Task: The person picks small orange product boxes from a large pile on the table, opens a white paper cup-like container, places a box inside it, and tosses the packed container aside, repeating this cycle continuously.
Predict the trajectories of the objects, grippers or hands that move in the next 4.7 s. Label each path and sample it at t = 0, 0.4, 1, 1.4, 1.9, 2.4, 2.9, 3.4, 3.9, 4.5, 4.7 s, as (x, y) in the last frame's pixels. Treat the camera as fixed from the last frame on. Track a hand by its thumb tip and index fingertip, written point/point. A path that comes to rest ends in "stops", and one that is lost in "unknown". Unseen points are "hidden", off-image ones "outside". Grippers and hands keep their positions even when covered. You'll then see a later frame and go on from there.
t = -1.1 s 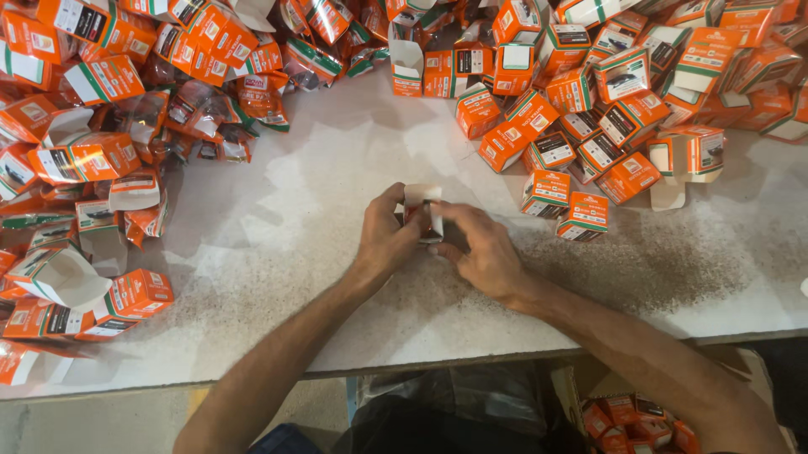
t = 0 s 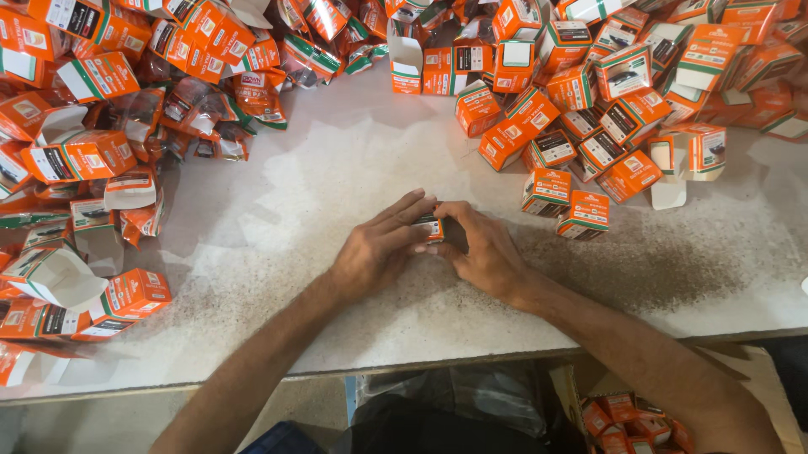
small orange product box: (428, 228) (446, 187) hidden hidden hidden hidden hidden hidden hidden hidden hidden
small orange product box: (220, 32) (220, 32) (432, 208) (427, 214) (440, 224) (429, 215) (427, 215) (426, 222) (432, 225) (441, 231) (538, 114)
small orange product box: (188, 54) (188, 54) (239, 162) (245, 240) stops
orange and green plastic pouch: (197, 108) (197, 108) (197, 108) (192, 107) (397, 207) (436, 220) (430, 214) hidden hidden hidden hidden
left hand: (421, 248)/(428, 228) (385, 206)/(393, 177) (424, 240)/(410, 179) (236, 115)/(209, 71) (378, 215)/(379, 198) (432, 232)/(429, 214) (429, 214)/(420, 204) (420, 213)/(422, 213) (424, 246)/(430, 219) (409, 259)/(431, 232) (277, 271)/(314, 214)
right hand: (432, 247)/(441, 212) (458, 199)/(462, 180) (455, 205)/(435, 174) (419, 242)/(429, 186) (433, 254)/(437, 211) (436, 255)/(439, 211) (435, 250)/(449, 198) (443, 249)/(435, 216) (440, 251)/(456, 206) (446, 244)/(436, 194) (486, 181)/(543, 126)

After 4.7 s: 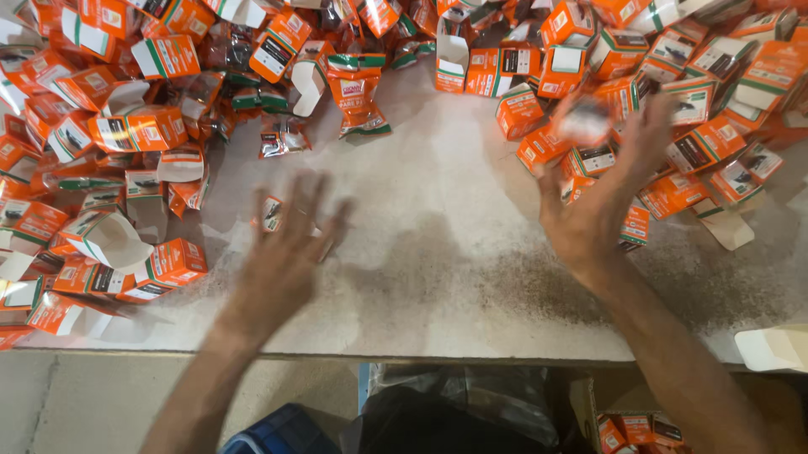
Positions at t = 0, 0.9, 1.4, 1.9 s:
small orange product box: (583, 122) (627, 200) stops
small orange product box: (280, 217) (465, 217) (465, 213) (457, 220)
orange and green plastic pouch: (357, 95) (406, 130) (470, 237) (462, 225)
left hand: (306, 256)/(348, 204) (398, 129)/(393, 111) (454, 242)/(459, 221) (449, 215)/(445, 191)
right hand: (522, 186)/(588, 134) (459, 247)/(468, 203) (469, 253)/(469, 210) (455, 256)/(466, 207)

